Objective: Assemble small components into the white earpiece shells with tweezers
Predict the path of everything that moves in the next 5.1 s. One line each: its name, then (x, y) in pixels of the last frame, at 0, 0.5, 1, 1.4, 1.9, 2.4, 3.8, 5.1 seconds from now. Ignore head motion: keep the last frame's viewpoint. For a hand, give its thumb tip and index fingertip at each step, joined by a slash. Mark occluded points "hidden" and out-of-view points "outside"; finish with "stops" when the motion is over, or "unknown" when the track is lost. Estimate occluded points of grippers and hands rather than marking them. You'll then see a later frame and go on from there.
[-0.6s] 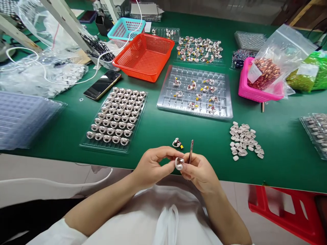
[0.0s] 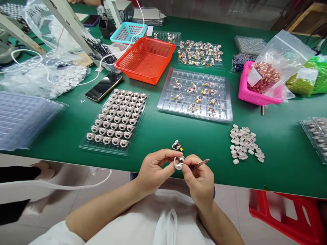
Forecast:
white earpiece shell: (179, 163) (178, 164) (179, 166) (181, 167) (181, 169) (174, 165) (174, 170) (173, 158)
metal tweezers: (199, 165) (199, 163) (197, 161) (196, 157) (198, 164) (222, 166) (203, 161) (276, 188)
left hand: (181, 162)/(182, 157) (178, 163)/(181, 158) (177, 163)/(182, 160) (178, 165)/(183, 161) (180, 171)/(183, 164) (179, 166)/(178, 160) (175, 170)/(179, 165) (180, 159)/(178, 165)
right hand: (183, 164)/(182, 167) (184, 164)/(182, 167) (182, 164)/(183, 166) (181, 164)/(185, 161) (183, 169)/(185, 164) (217, 163)/(202, 158) (200, 162)/(195, 161) (266, 186)/(257, 176)

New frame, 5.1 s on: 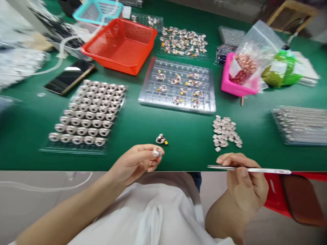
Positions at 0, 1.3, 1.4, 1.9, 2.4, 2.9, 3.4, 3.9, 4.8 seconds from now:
white earpiece shell: (156, 152) (161, 150) (159, 150) (158, 153) (161, 157) (160, 160) (162, 161) (164, 161) (169, 161)
metal tweezers: (249, 169) (182, 157) (180, 157) (180, 155) (181, 156) (182, 159) (185, 159) (186, 159) (184, 154)
small white cover cap: hidden (174, 156) (171, 154) (169, 154) (167, 156) (164, 160) hidden hidden hidden
left hand: (163, 153)/(162, 158) (166, 147)/(170, 149) (164, 148)/(168, 151) (162, 152)/(166, 152) (165, 154)/(163, 153) (164, 157)/(165, 156) (162, 159)/(166, 155) (162, 158)/(169, 154) (163, 162)/(171, 156)
right hand: (242, 168)/(234, 161) (174, 159)/(174, 152) (169, 158)/(173, 151) (171, 157)/(170, 151) (170, 159)/(169, 155) (167, 162)/(166, 159) (166, 161)/(166, 158) (167, 160)/(167, 156) (168, 160)/(166, 155)

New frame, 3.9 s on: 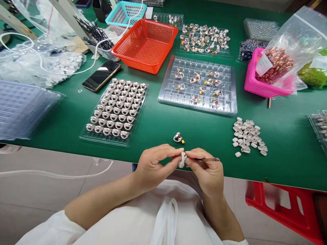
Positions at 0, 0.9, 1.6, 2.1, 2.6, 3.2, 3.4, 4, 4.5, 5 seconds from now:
white earpiece shell: (182, 160) (187, 160) (182, 163) (189, 166) (194, 171) (176, 156) (161, 154) (83, 132) stops
metal tweezers: (206, 160) (203, 155) (199, 157) (199, 159) (213, 167) (183, 160) (170, 159) (185, 161) (200, 156) (183, 144)
left hand: (181, 157)/(188, 154) (181, 161)/(190, 156) (180, 161)/(186, 159) (188, 171)/(185, 153) (192, 178)/(200, 154) (177, 167)/(177, 160) (156, 160)/(162, 158) (77, 137)/(87, 136) (69, 134)/(84, 134) (165, 143)/(173, 135)
right hand: (185, 159)/(186, 155) (186, 159)/(183, 154) (184, 162)/(182, 160) (185, 166)/(181, 162) (190, 170)/(186, 168) (179, 160)/(175, 153) (170, 159)/(163, 151) (177, 159)/(172, 154) (193, 153)/(188, 150) (180, 140)/(177, 138)

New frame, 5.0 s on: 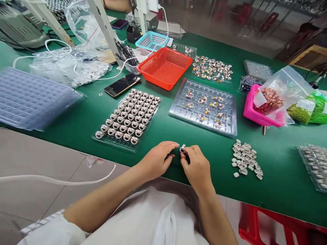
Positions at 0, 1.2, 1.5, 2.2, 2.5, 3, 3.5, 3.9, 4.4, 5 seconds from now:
white earpiece shell with yellow-tabbed circuit: (183, 149) (186, 174) (185, 173) (185, 175) (185, 171) (186, 168) (184, 171) (187, 173) (188, 175) (185, 178)
metal tweezers: (187, 157) (196, 167) (196, 165) (198, 166) (199, 166) (199, 167) (198, 179) (200, 178) (200, 175) (200, 182)
left hand: (171, 154)/(180, 148) (182, 175)/(188, 174) (185, 177)/(191, 173) (184, 178)/(192, 173) (185, 174)/(189, 169) (185, 169)/(184, 165) (187, 166)/(185, 168) (186, 177)/(183, 166) (186, 173)/(185, 177) (190, 173)/(186, 169)
right hand: (185, 154)/(182, 151) (188, 175)/(186, 176) (188, 174)/(187, 175) (189, 175)/(186, 177) (190, 172)/(188, 173) (190, 170)/(186, 169) (190, 175)/(185, 168) (192, 174)/(190, 173) (194, 176)/(191, 177) (190, 180)/(188, 177)

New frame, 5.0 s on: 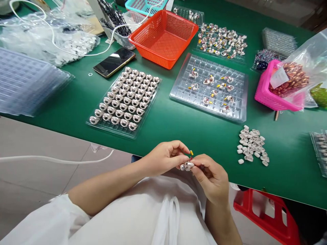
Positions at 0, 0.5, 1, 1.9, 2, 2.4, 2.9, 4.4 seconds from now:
white earpiece shell with yellow-tabbed circuit: (188, 165) (186, 160) (187, 158) (188, 163) (188, 163) (186, 162) (190, 158) (190, 157)
metal tweezers: (203, 169) (204, 173) (203, 168) (200, 158) (199, 161) (197, 166) (202, 170) (201, 165)
left hand: (193, 160)/(188, 156) (184, 162)/(184, 156) (183, 158)/(186, 156) (185, 158)/(188, 160) (184, 158)/(189, 161) (183, 156)/(189, 160) (189, 156)/(193, 155) (191, 160)/(194, 157)

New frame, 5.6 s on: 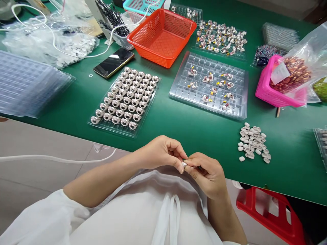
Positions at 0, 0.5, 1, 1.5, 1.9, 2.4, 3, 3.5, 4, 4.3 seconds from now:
white earpiece shell with yellow-tabbed circuit: (184, 165) (190, 160) (184, 168) (188, 150) stops
metal tweezers: (201, 170) (202, 165) (187, 177) (194, 163) (203, 163) (204, 156) (205, 157) (203, 163) (201, 164) (201, 159)
left hand: (185, 172)/(187, 161) (188, 165)/(187, 158) (188, 174)/(192, 167) (193, 151)/(192, 148) (190, 153)/(193, 148) (189, 152)/(193, 152) (191, 151)/(192, 148) (195, 154)/(192, 150) stops
right hand: (187, 166)/(184, 168) (196, 160)/(190, 156) (193, 165)/(181, 167) (190, 159)/(194, 155) (196, 156)/(193, 152) (194, 157)/(192, 156) (196, 155)/(194, 155) (195, 157)/(193, 156) stops

